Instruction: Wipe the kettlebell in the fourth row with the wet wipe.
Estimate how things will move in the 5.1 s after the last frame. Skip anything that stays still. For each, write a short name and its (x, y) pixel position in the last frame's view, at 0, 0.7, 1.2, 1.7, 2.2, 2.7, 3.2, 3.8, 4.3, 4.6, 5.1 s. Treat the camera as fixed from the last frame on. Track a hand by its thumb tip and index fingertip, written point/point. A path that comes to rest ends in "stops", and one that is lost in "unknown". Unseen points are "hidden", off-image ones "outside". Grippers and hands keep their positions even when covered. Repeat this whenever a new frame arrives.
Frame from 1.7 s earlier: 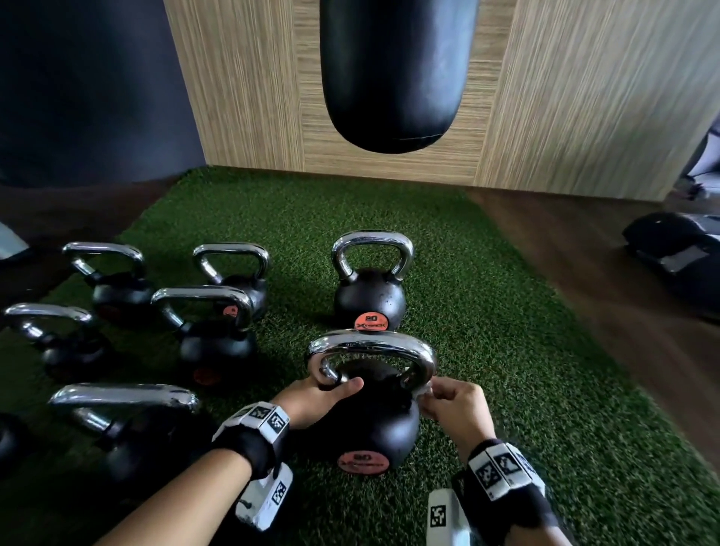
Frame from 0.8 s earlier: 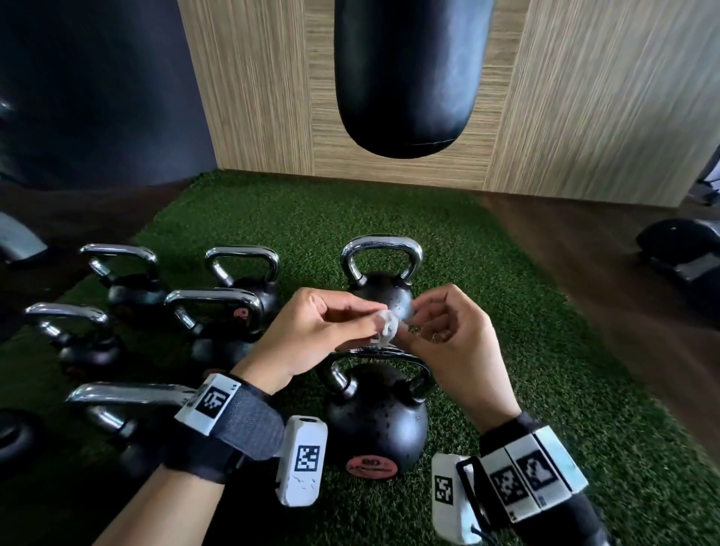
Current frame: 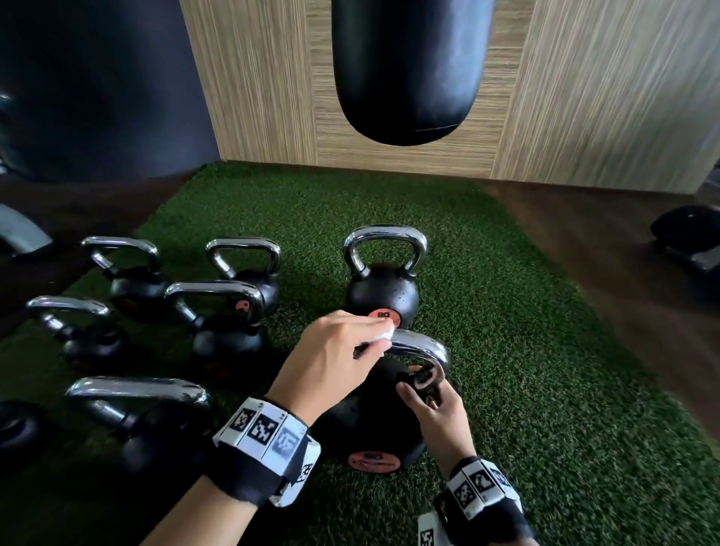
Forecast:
white wet wipe: (386, 333) (332, 335) (326, 388) hidden hidden hidden (374, 312) (357, 388) (358, 420) (356, 405) (359, 337)
left hand: (384, 341)/(393, 326) (320, 335)/(333, 319) (324, 385)/(332, 394) (353, 357)/(342, 374) (368, 344)/(360, 364) (370, 328)/(381, 319) (369, 315)/(379, 303) (363, 387)/(368, 386) (366, 431)/(371, 410) (355, 414)/(359, 395) (345, 333)/(350, 337)
right hand: (398, 386)/(408, 377) (398, 385)/(408, 378) (396, 387)/(405, 374) (408, 433)/(426, 426) (390, 376)/(400, 355) (386, 371)/(395, 355) (386, 371)/(394, 355) (387, 371)/(394, 356) (387, 372)/(395, 358) (387, 374)/(394, 357) (345, 358)/(355, 324)

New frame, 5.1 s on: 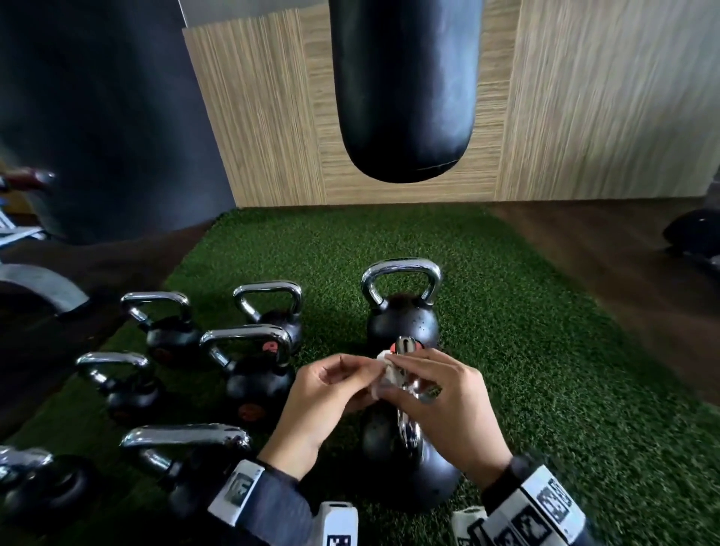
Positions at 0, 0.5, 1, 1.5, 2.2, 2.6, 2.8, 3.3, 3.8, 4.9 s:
white wet wipe: (388, 370) (444, 363) (425, 373) (424, 356) (410, 363) (414, 424) (413, 429) (412, 459) (412, 443) (417, 394)
left hand: (376, 368)/(379, 371) (392, 476)/(373, 368) (432, 471)/(419, 381) unknown
right hand: (378, 392)/(384, 358) (435, 367)/(441, 356) (415, 379)/(417, 377) (423, 361)/(426, 350) (424, 391)/(406, 372) (404, 438)/(405, 414) (404, 449)/(413, 423) (402, 471)/(410, 452) (413, 442)/(402, 437) (401, 404)/(405, 390)

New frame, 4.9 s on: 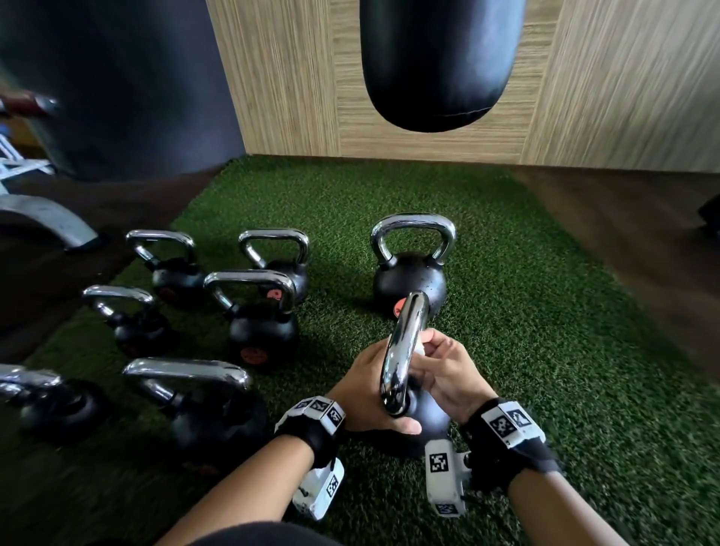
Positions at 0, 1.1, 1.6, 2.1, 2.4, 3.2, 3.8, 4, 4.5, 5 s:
white wet wipe: (420, 349) hidden (395, 330) hidden hidden (464, 355) (462, 246) (445, 238) (441, 200) (439, 204)
black kettlebell with chrome handle: (406, 383) (409, 382) (413, 383) (408, 388) (407, 386) (411, 389) (415, 365) (415, 365) hidden hidden
black kettlebell with chrome handle: (411, 269) (411, 269) (411, 269) (411, 269) (411, 269) (411, 269) (412, 270) (411, 274) (411, 274) (417, 282)
left hand: (419, 429)/(407, 381) (418, 415)/(411, 364) (408, 436)/(406, 352) (412, 375)/(414, 316) (376, 375)/(427, 300) (370, 344)/(416, 312) (368, 273)/(395, 267) (384, 267)/(399, 259) (453, 285)/(442, 246) (444, 292)/(436, 252)
right hand: (403, 357)/(408, 345) (419, 325)/(423, 328) (414, 325)/(426, 336) (411, 308)/(402, 297) (440, 324)/(440, 318) (465, 357)/(457, 349) (461, 240)/(459, 253) (444, 223)/(440, 240) (438, 209)/(442, 190) (439, 210)/(441, 190)

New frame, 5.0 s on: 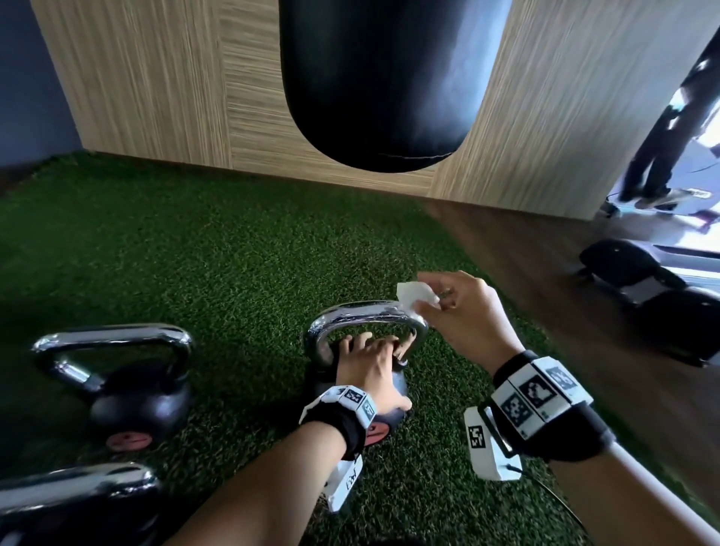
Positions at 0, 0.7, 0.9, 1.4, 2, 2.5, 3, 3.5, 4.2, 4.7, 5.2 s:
white wet wipe: (415, 295) (399, 312) (410, 314) (435, 351) (418, 384) (389, 316) (360, 281) (357, 302) (305, 331) (310, 358) (316, 353)
black kettlebell with chrome handle: (360, 371) (358, 375) (361, 374) (363, 375) (366, 380) (368, 391) (365, 379) stops
left hand: (409, 402)/(390, 337) (408, 404)/(395, 342) (410, 404)/(394, 340) (410, 407)/(395, 341) (380, 368)/(382, 354) (376, 291)/(389, 295) (358, 277)/(355, 250) (361, 303)/(365, 299) (303, 326)/(301, 313) (314, 360)/(318, 349) (332, 333)/(324, 342)
right hand: (416, 304)/(416, 272) (405, 305)/(400, 306) (416, 309)/(413, 316) (436, 347)/(432, 352) (417, 387)/(412, 390) (387, 321)/(417, 306) (406, 366)/(419, 323) (381, 369)/(386, 354) (381, 367)/(387, 354) (379, 368)/(385, 352) (401, 407)/(408, 379)

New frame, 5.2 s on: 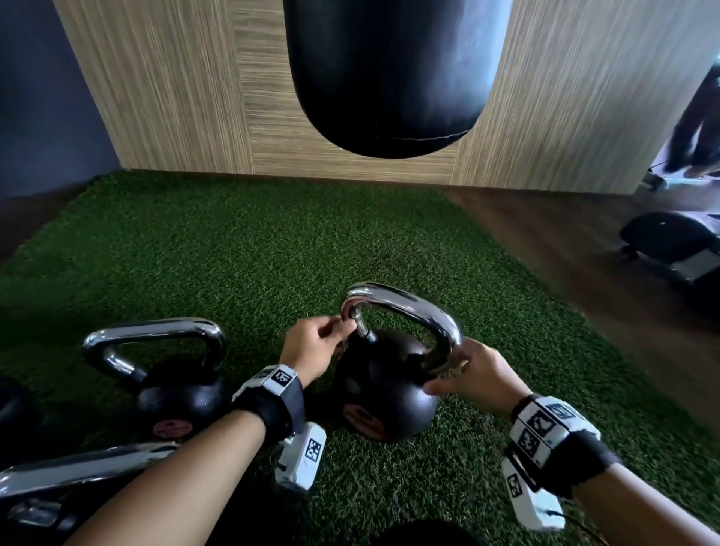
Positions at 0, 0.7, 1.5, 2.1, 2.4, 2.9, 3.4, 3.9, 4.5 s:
white wet wipe: (341, 341) (381, 319) (386, 285) (395, 315) (392, 354) (382, 377) (375, 274) (414, 257) (434, 302)
left hand: (355, 321)/(348, 330) (377, 322)/(371, 318) (383, 285)/(384, 275) (397, 318)/(387, 317) (400, 364)/(393, 344) (389, 387)/(392, 363) (366, 284)/(366, 269) (368, 320)/(381, 257) (414, 387)/(401, 350)
right hand: (428, 391)/(434, 364) (396, 353)/(396, 337) (394, 355)/(401, 339) (388, 352)/(398, 333) (389, 353)/(398, 334) (397, 358)/(397, 357) (388, 278)/(389, 255) (410, 263)/(420, 241) (430, 295)/(432, 292)

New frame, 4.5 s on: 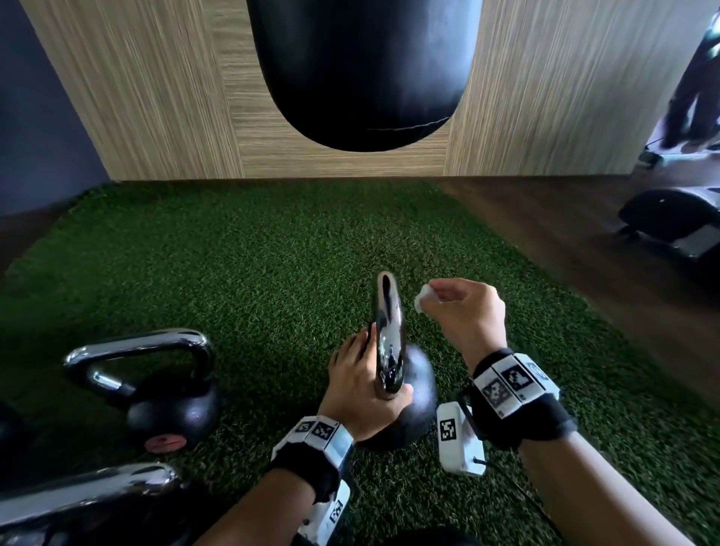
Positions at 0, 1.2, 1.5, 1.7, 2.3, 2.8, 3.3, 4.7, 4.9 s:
white wet wipe: (424, 297) (413, 284) (406, 286) (387, 309) (383, 355) (380, 385) (386, 357) (402, 301) (406, 298)
left hand: (410, 386)/(395, 348) (404, 409)/(380, 331) (404, 412)/(378, 331) (403, 411)/(376, 334) (407, 409)/(389, 337) (400, 402)/(391, 349) (405, 410)/(387, 333) (404, 410)/(378, 332) (401, 411)/(372, 335)
right hand: (421, 290)/(421, 287) (406, 290)/(409, 275) (407, 290)/(405, 277) (396, 320)/(388, 309) (378, 378)/(389, 346) (376, 408)/(384, 381) (378, 376)/(370, 367) (393, 307)/(405, 303) (399, 296)/(409, 299)

